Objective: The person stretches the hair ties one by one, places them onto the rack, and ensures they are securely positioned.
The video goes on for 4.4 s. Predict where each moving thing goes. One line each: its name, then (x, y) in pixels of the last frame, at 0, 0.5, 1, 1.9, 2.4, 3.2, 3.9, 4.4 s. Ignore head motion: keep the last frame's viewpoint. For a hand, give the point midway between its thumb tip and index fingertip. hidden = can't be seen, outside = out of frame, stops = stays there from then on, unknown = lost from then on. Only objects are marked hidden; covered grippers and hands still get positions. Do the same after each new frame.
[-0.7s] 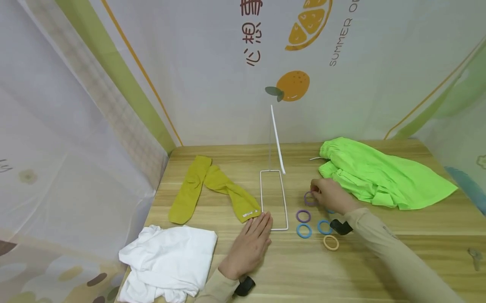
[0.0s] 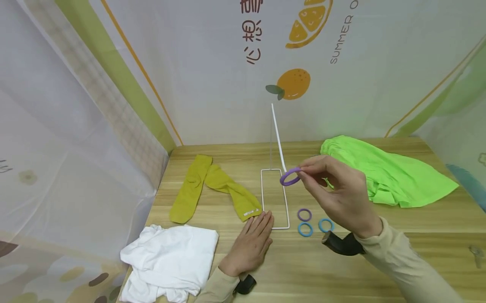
purple hair tie: (291, 176) (284, 167) (280, 153) (276, 134) stops
purple hair tie: (305, 215) (305, 215) (305, 215) (305, 215) (304, 215) (295, 197) (282, 165) (278, 151)
right hand: (302, 177) (293, 169) (290, 159) (296, 159) (303, 209) (298, 193) (291, 166) (288, 155)

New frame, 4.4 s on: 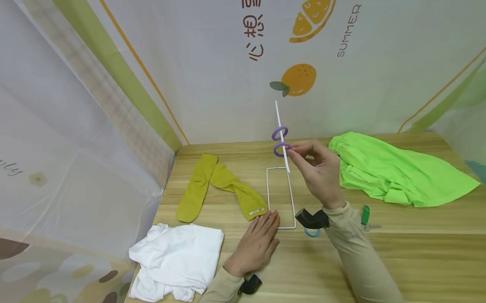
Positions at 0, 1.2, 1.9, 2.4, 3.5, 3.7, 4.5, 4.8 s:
purple hair tie: (282, 150) (281, 139) stops
blue hair tie: (312, 231) (312, 231) (307, 223) (295, 205) (285, 155) (282, 148) stops
right hand: (292, 154) (311, 217) (307, 219) (299, 201) (294, 157) (292, 152) (337, 196) (341, 200)

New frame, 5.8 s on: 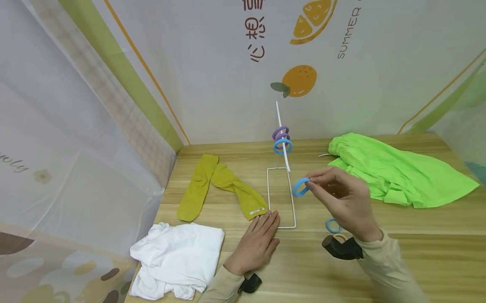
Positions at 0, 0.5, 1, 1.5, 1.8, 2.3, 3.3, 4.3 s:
blue hair tie: (301, 187) (286, 170) (286, 161) (286, 152) stops
blue hair tie: (334, 226) (334, 226) (334, 226) (334, 226) (334, 226) (334, 226) (315, 211) (291, 180)
right hand: (309, 185) (296, 172) (297, 164) (296, 158) (303, 166) (327, 211) (319, 209) (302, 184)

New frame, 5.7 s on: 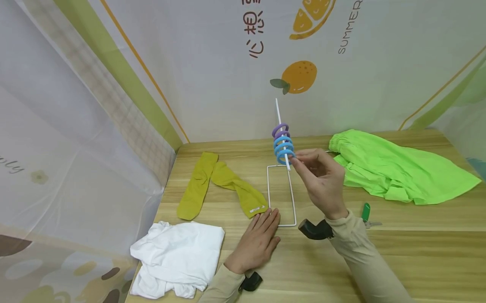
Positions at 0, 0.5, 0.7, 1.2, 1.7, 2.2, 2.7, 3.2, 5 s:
beige hair tie: (341, 239) (341, 239) (341, 239) (341, 239) (341, 239) (341, 239) (337, 232) (312, 210) (289, 168)
right hand: (296, 161) (295, 157) (295, 157) (295, 159) (316, 190) (336, 231) (337, 229) (315, 209) (298, 168)

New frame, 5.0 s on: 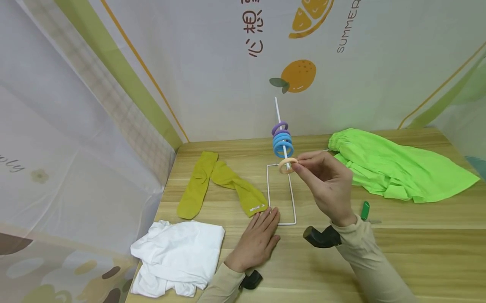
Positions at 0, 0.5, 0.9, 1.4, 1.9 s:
beige hair tie: (289, 166) (286, 162) (284, 156) (284, 149) hidden
right hand: (298, 166) (296, 164) (295, 159) (294, 153) unknown

